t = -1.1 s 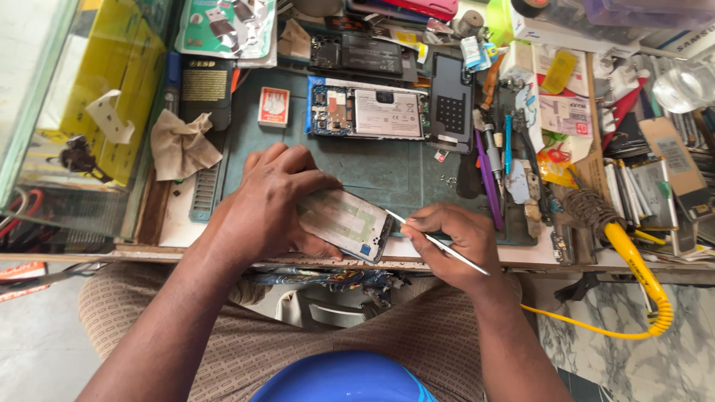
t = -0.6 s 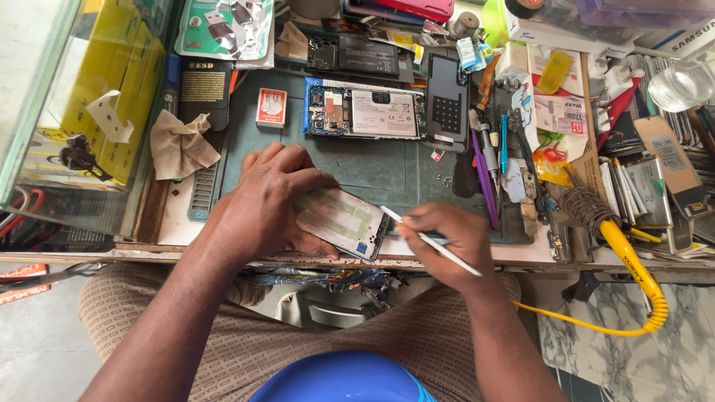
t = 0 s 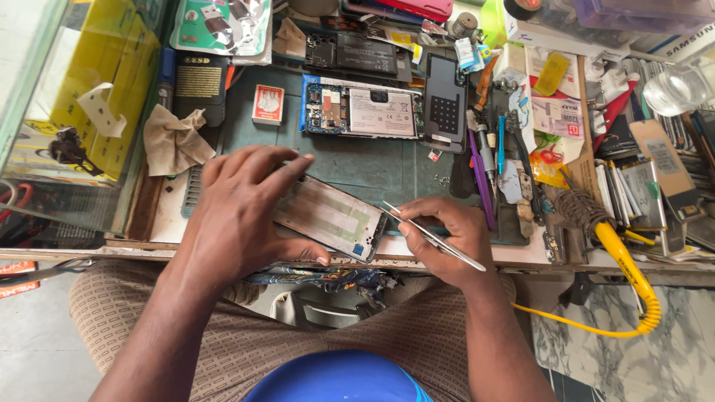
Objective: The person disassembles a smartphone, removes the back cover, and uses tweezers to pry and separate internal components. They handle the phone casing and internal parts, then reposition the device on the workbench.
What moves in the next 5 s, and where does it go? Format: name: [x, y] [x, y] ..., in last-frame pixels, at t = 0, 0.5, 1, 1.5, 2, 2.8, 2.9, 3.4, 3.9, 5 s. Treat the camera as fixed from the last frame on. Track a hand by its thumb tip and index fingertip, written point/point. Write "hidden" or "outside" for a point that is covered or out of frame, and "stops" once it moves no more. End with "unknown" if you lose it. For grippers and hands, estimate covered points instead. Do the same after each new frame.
silver metal tweezers: [433, 238] [427, 234] [421, 232] [413, 235] [411, 234] [442, 211] [440, 203] [428, 229] [418, 232] [412, 218]
left hand: [322, 271]/[307, 157] [326, 262]/[286, 161] [325, 259]/[289, 164] [322, 257]/[285, 162] [322, 256]/[285, 162] [322, 254]/[284, 158] [324, 255]/[286, 157] [328, 257]/[290, 154] [331, 261]/[302, 162] [335, 268]/[313, 176]
right hand: [405, 226]/[406, 215] [396, 228]/[397, 217] [388, 223]/[397, 216] [382, 224]/[388, 215] [380, 222]/[387, 216] [405, 207]/[412, 190] [411, 224]/[420, 183] [409, 222]/[400, 197] [399, 225]/[390, 208] [389, 216]/[388, 206]

